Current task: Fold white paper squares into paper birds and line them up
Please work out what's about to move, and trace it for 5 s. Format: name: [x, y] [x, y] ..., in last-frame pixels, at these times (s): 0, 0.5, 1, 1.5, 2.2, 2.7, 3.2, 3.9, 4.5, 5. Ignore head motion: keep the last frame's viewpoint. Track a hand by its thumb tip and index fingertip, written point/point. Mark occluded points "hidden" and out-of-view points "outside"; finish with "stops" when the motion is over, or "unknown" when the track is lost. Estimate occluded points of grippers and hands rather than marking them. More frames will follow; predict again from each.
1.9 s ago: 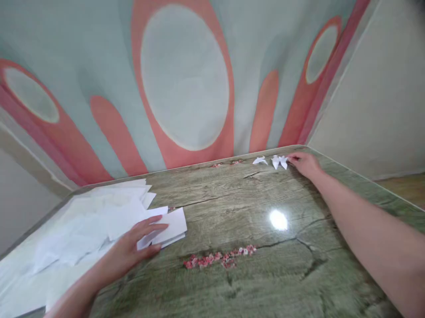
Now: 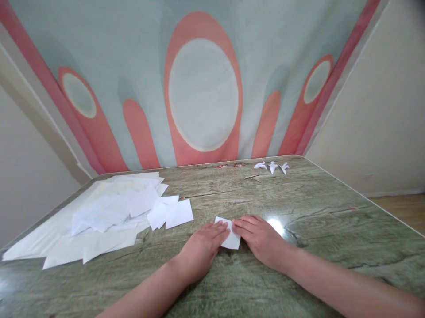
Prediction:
white folded paper bird: [284, 168] [284, 168] [291, 170] [245, 212] [237, 208] [235, 213] [238, 206] [238, 205] [240, 210] [241, 205]
small white paper square: [228, 233] [227, 228] [227, 224] [231, 230] stops
left hand: [217, 245]/[233, 233] [221, 245]/[232, 228] [221, 227]/[228, 225] [249, 212]/[245, 211] [242, 211]/[235, 211] [234, 215]/[227, 207] [238, 211]/[237, 212] [243, 209]/[242, 214] [241, 212]/[241, 216] [242, 209]/[241, 205]
right hand: [242, 235]/[231, 231] [286, 163]/[287, 159] [289, 164]/[289, 166] [245, 205]/[242, 211] [241, 211]/[239, 210] [239, 214]/[237, 212] [242, 208]/[241, 207] [243, 209]/[246, 216] [243, 211]/[245, 216] [244, 207]/[244, 208]

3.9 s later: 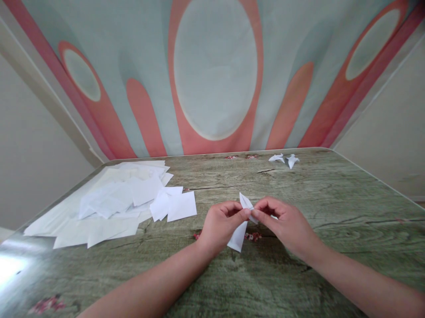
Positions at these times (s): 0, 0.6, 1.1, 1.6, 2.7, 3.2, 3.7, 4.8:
white folded paper bird: [248, 206] [249, 211] [250, 206] [247, 205] [250, 204] [249, 204] [247, 202] [272, 188]
left hand: [253, 211]/[251, 216] [250, 214]/[249, 218] [252, 211]/[250, 205] [248, 209]/[246, 209] [251, 212]/[246, 214] [250, 208]/[244, 210] [247, 208]/[241, 208] [245, 213]/[245, 212]
right hand: [252, 211]/[256, 218] [253, 213]/[255, 219] [255, 209]/[254, 209] [251, 209]/[251, 210] [253, 211]/[254, 216] [251, 211]/[250, 209] [251, 210]/[250, 207] [274, 187]/[273, 188]

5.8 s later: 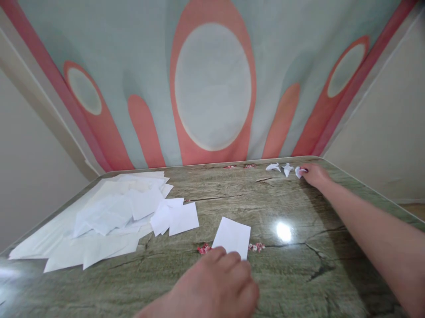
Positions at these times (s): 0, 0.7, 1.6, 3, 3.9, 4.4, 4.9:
small white paper square: [232, 238] [231, 241] [238, 245] [221, 230] [228, 253] [230, 247] [230, 246]
left hand: [234, 290]/[251, 273] [224, 268]/[232, 243] [225, 264]/[232, 231] [213, 227]/[214, 213] [223, 276]/[231, 274] [225, 262]/[216, 269] [223, 260]/[217, 269]
right hand: [298, 168]/[298, 164] [303, 173]/[300, 173] [247, 248]/[236, 229] [248, 237]/[234, 235] [254, 264]/[247, 274] [249, 256]/[258, 267] [250, 255]/[257, 265]

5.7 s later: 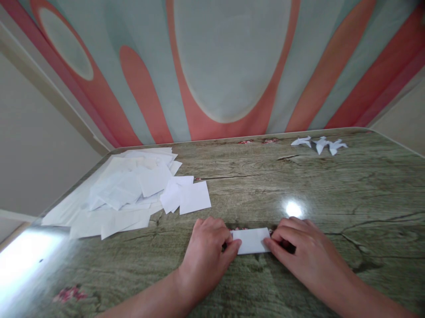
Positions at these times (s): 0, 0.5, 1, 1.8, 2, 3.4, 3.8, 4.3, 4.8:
small white paper square: [251, 241] [255, 239] [251, 239] [263, 245] [262, 243] [252, 206] [251, 202] stops
left hand: [238, 241]/[229, 251] [245, 255]/[253, 253] [244, 278]/[250, 254] [246, 256]/[256, 238] [265, 273]/[256, 233] [246, 218]/[250, 218] [246, 209]/[245, 211] [245, 208]/[243, 199] [243, 204]/[243, 198]
right hand: [268, 239]/[278, 251] [270, 237]/[275, 245] [274, 272]/[259, 258] [290, 245]/[267, 235] [296, 248]/[269, 239] [265, 212]/[256, 214] [257, 202]/[263, 212] [255, 201]/[263, 209] [256, 201]/[265, 209]

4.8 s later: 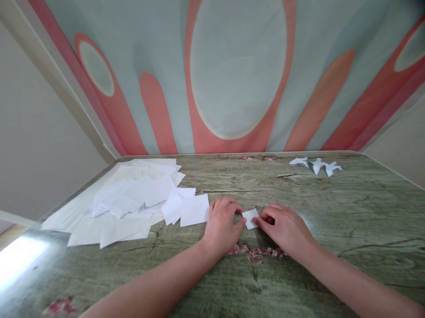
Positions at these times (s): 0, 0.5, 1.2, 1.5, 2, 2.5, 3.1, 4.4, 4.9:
small white paper square: [250, 218] [251, 219] [252, 218] [254, 218] [254, 219] [254, 221] [256, 236] stops
left hand: [244, 220]/[244, 214] [246, 220]/[248, 217] [244, 241]/[252, 227] [238, 242]/[255, 232] [233, 242]/[255, 234] [248, 230]/[251, 217] [249, 238]/[252, 235] [249, 240]/[251, 220] [244, 221]/[243, 220]
right hand: [256, 218]/[265, 226] [256, 217]/[266, 225] [265, 238]/[251, 233] [274, 233]/[260, 230] [280, 227]/[265, 229] [262, 223]/[257, 213] [260, 245]/[252, 222] [267, 241]/[257, 227] [266, 243]/[254, 228]

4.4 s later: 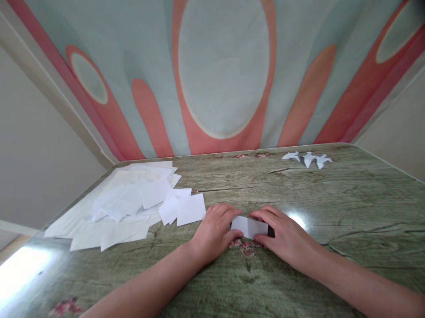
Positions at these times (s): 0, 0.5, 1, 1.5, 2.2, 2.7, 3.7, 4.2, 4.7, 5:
small white paper square: [249, 228] [249, 228] [248, 233] [245, 230] [246, 236] [245, 222] [243, 219] [242, 219] [245, 223] [245, 223]
left hand: [242, 235]/[244, 215] [236, 216]/[236, 216] [239, 224]/[238, 222] [241, 228]/[235, 215] [241, 230]/[236, 220] [241, 249]/[246, 225] [234, 234]/[234, 237] [231, 224]/[226, 229] stops
right hand: [260, 234]/[250, 221] [258, 236]/[247, 223] [259, 236]/[243, 224] [256, 234]/[244, 232] [257, 236]/[251, 240] [261, 234]/[250, 233] [259, 227]/[259, 232] [258, 219]/[261, 226] [259, 223]/[266, 232] [260, 222]/[268, 232]

